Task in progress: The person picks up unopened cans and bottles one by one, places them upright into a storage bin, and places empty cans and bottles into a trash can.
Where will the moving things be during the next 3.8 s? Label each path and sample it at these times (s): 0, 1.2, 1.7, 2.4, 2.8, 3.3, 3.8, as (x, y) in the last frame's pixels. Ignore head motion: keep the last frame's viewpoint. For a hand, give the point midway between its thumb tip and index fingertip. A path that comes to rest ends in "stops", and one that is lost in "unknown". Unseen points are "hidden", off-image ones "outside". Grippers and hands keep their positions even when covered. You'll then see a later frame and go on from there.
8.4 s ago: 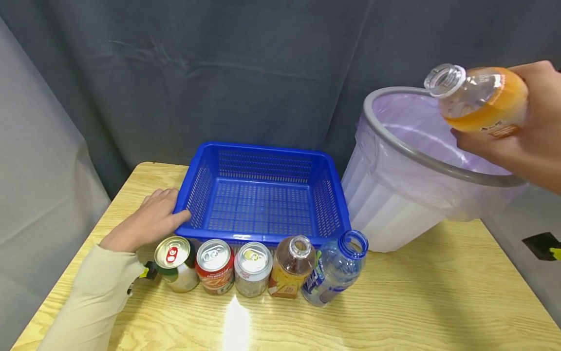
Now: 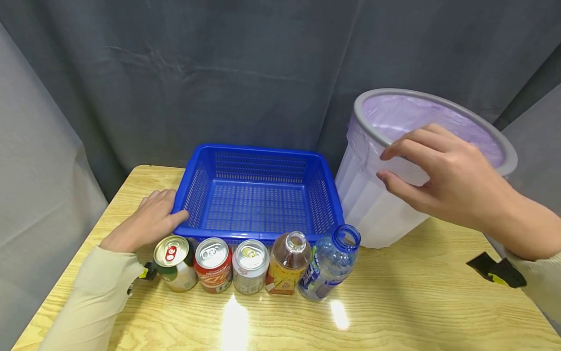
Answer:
right hand: (388, 170) (360, 213) (346, 228) (338, 245) (334, 248) (333, 249) (330, 251)

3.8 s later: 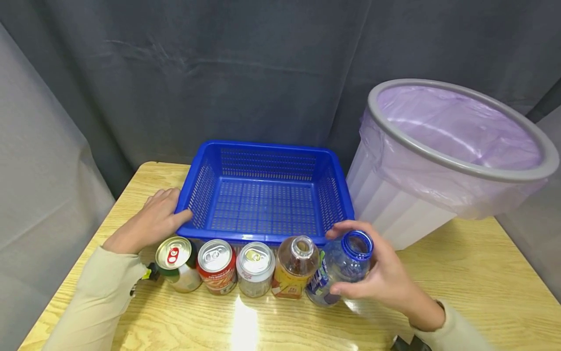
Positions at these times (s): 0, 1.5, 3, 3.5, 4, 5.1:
blue plastic bottle: (339, 269) (340, 271) (340, 272) (343, 271) (349, 271) (370, 264)
right hand: (340, 256) (338, 256) (339, 257) (343, 256) (348, 255) (369, 245)

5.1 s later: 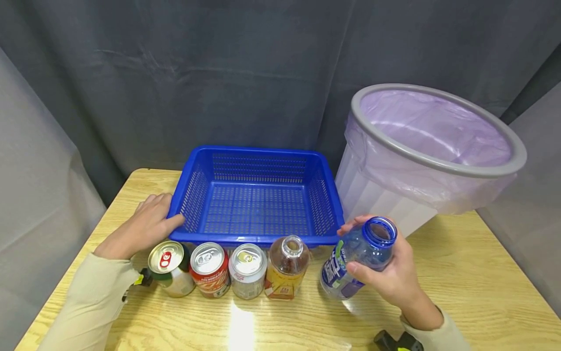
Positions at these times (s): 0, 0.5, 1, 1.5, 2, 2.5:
blue plastic bottle: (358, 259) (367, 254) (378, 243) (398, 230) (421, 217) (441, 208)
right hand: (357, 241) (365, 236) (371, 228) (389, 213) (408, 198) (427, 188)

